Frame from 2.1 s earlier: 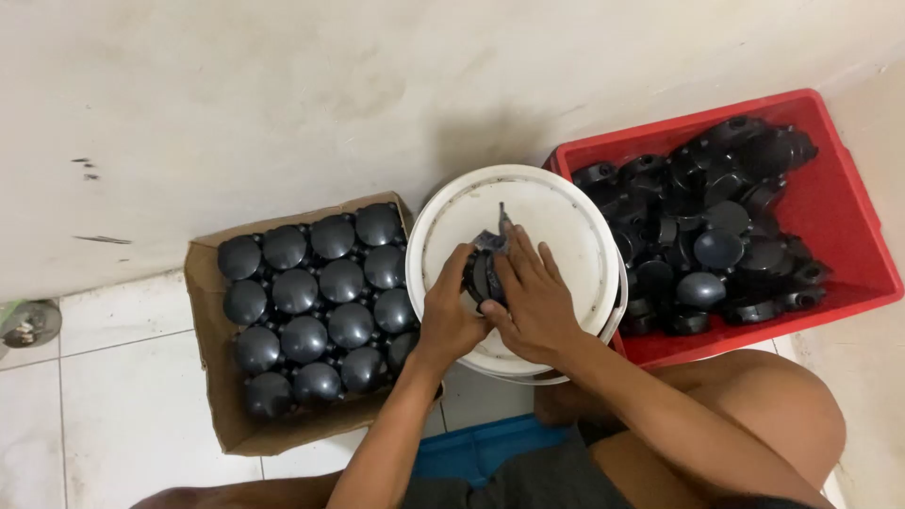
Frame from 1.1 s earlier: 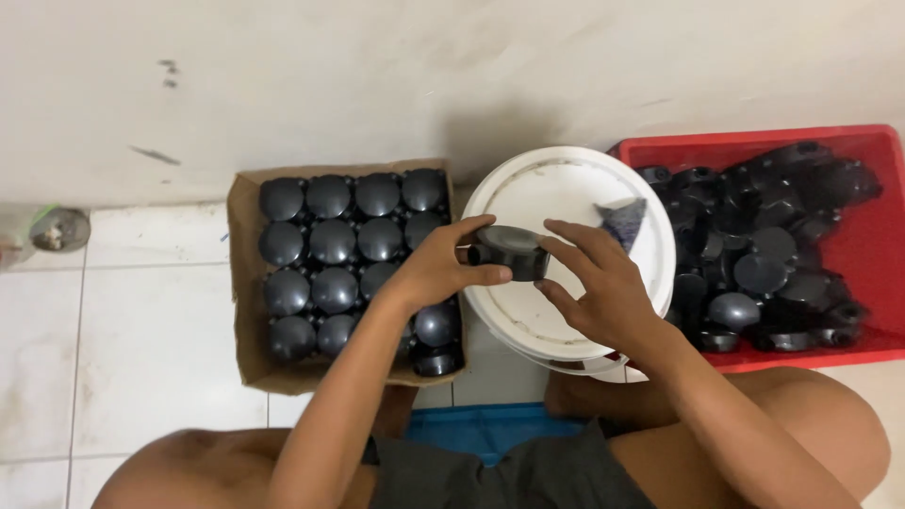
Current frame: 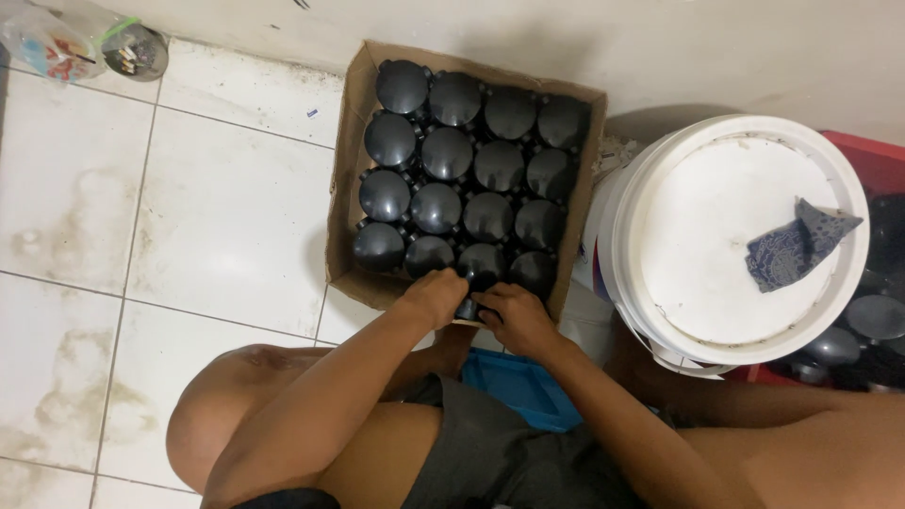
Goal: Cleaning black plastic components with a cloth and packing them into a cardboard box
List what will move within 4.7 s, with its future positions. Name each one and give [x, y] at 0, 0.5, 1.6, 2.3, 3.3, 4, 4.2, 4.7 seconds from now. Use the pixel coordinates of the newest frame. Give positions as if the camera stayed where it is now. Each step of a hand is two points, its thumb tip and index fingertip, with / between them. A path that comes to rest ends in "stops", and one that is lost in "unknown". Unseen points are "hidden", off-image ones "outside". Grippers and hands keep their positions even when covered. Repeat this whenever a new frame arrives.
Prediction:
round black plastic component: [468, 305] [469, 306] [459, 302] [446, 294] hidden hidden hidden hidden
left hand: [446, 309]/[447, 308] [445, 308]/[442, 312] [435, 304]/[430, 312] [416, 297]/[412, 300] [382, 295]/[379, 290] [369, 111]/[350, 122] [376, 114]/[366, 132] [372, 112]/[360, 132]
right hand: [483, 311]/[473, 298] [486, 311]/[478, 306] [475, 311]/[466, 302] [448, 311]/[442, 307] [416, 297]/[423, 316] [455, 300]/[467, 325] [457, 290]/[469, 316] [464, 277]/[473, 305]

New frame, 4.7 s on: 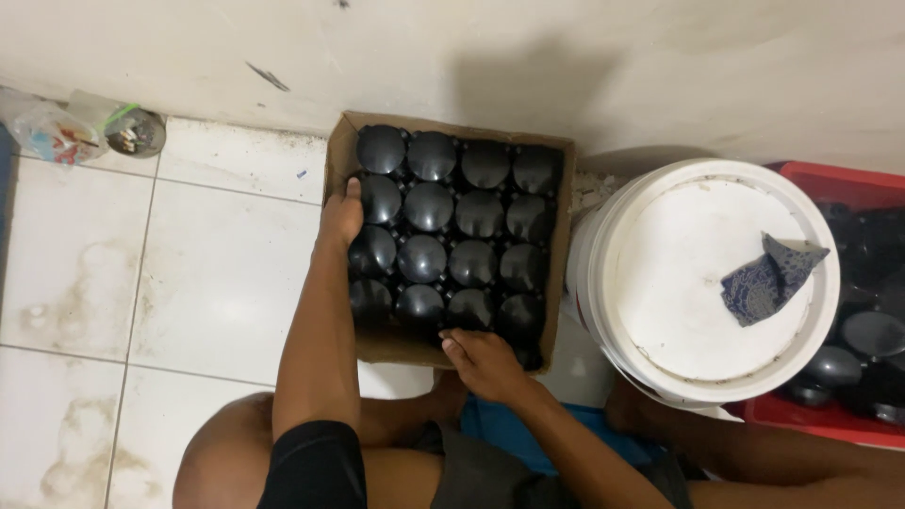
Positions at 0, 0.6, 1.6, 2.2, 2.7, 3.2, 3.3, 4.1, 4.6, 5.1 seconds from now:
left hand: [353, 178]/[344, 194] [360, 238]/[332, 260] [351, 250]/[333, 267] [352, 265]/[331, 288] [357, 264]/[326, 289] [554, 200]/[542, 233] [677, 222]/[664, 234] outside [817, 326]/[777, 313] [815, 312]/[777, 323]
right hand: [446, 335]/[458, 362] [459, 342]/[472, 372] [481, 355]/[488, 384] [479, 354]/[480, 376] [479, 353]/[474, 363] [608, 266]/[598, 256] [703, 253]/[701, 251] outside [820, 342]/[820, 336] [803, 340]/[795, 342]

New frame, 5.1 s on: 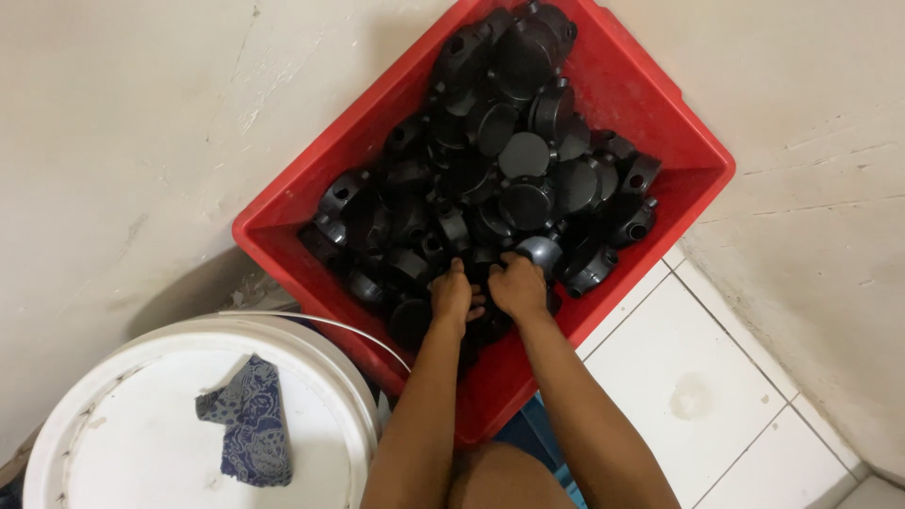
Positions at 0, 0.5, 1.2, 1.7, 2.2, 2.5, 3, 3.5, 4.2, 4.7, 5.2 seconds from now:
blue patterned cloth: [252, 421] [252, 421] [270, 430] [289, 370] [207, 482] [206, 470] [207, 451] [193, 431] [240, 443] outside [175, 495]
round black plastic component: [498, 279] [500, 263] outside outside outside outside outside outside outside outside outside
left hand: [456, 258]/[463, 274] [460, 288]/[472, 272] outside outside outside outside outside outside outside outside outside
right hand: [494, 265]/[506, 256] [522, 247]/[531, 232] outside/[217, 465] [248, 407]/[252, 387] outside outside outside/[126, 488] outside [133, 500]/[196, 508] outside outside

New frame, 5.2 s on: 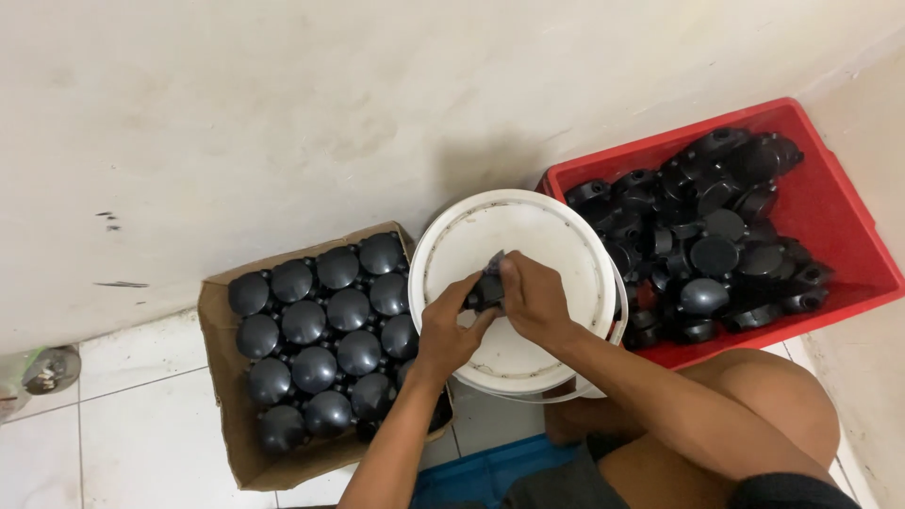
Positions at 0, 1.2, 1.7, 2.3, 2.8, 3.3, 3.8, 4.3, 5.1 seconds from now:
blue patterned cloth: [495, 271] [513, 302] [510, 286] [527, 279] [478, 277] [499, 254] [499, 286] [485, 291] [486, 271]
round black plastic component: [484, 291] [478, 281] [481, 294] [480, 284] [473, 303] [469, 285] [473, 296] [471, 289] [466, 291]
left hand: [495, 308]/[480, 271] [478, 296]/[455, 275] [489, 306]/[469, 279] [488, 295]/[471, 264] [481, 300]/[468, 275] [489, 296]/[468, 265] [483, 298]/[471, 274] [486, 298]/[472, 269] [476, 293]/[460, 266]
right hand: [507, 257]/[505, 286] [511, 257]/[499, 289] [510, 303]/[507, 285] [513, 299]/[532, 291] [471, 330]/[462, 280] [501, 276]/[492, 257] [499, 314]/[504, 303] [488, 308]/[472, 291] [476, 306]/[484, 257]

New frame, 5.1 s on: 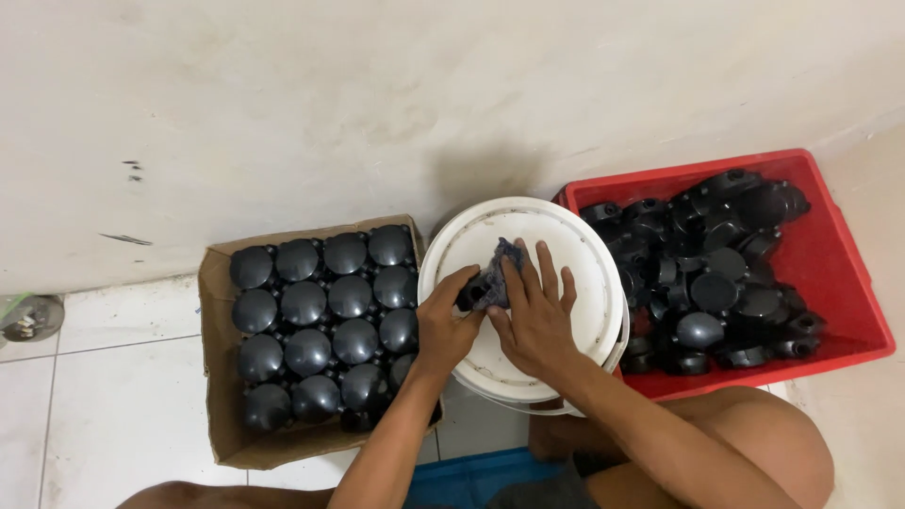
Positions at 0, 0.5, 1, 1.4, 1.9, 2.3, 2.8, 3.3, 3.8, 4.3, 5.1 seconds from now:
blue patterned cloth: [501, 274] [504, 304] [517, 306] [545, 288] [515, 316] [515, 304] [515, 289] [511, 281] [510, 270] [540, 276] [540, 276]
round black plastic component: [477, 291] [492, 291] [492, 283] [499, 290] [504, 291] [501, 291] [500, 295] [500, 295] [500, 296] [477, 295] [339, 424]
left hand: [486, 296]/[475, 266] [489, 298]/[492, 276] [497, 299]/[487, 270] [509, 321]/[504, 278] [509, 318]/[485, 253] [503, 320]/[470, 248] [509, 325]/[470, 247] [514, 323]/[471, 248] [512, 323]/[475, 247] [482, 313]/[470, 269] [325, 439]/[328, 406]
right hand: [486, 307]/[500, 261] [488, 315]/[508, 315] [506, 303]/[514, 312] [538, 282]/[540, 276] [500, 354]/[501, 317] [477, 355]/[475, 311] [497, 341]/[517, 292] [502, 313]/[526, 268] [506, 295]/[518, 256] [503, 315]/[494, 289] [364, 430]/[361, 411]

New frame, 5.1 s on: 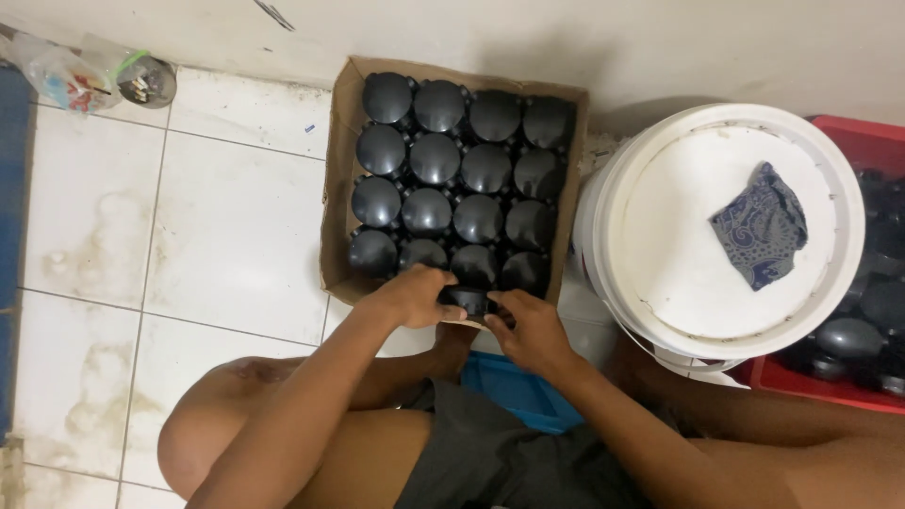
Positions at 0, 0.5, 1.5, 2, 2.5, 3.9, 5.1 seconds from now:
blue patterned cloth: [759, 226] [759, 226] [759, 226] [759, 226] [759, 226] [759, 226] [710, 237]
round black plastic component: hidden hidden hidden hidden [809, 322] outside [710, 242]
left hand: [453, 312]/[454, 278] [450, 311]/[453, 291] [616, 224]/[610, 227] outside [850, 289]/[799, 272] outside [700, 272]/[692, 164]
right hand: [488, 315]/[488, 296] [491, 314]/[489, 305] [691, 248]/[697, 277] outside [809, 310]/[801, 305] outside [679, 296]/[671, 248]

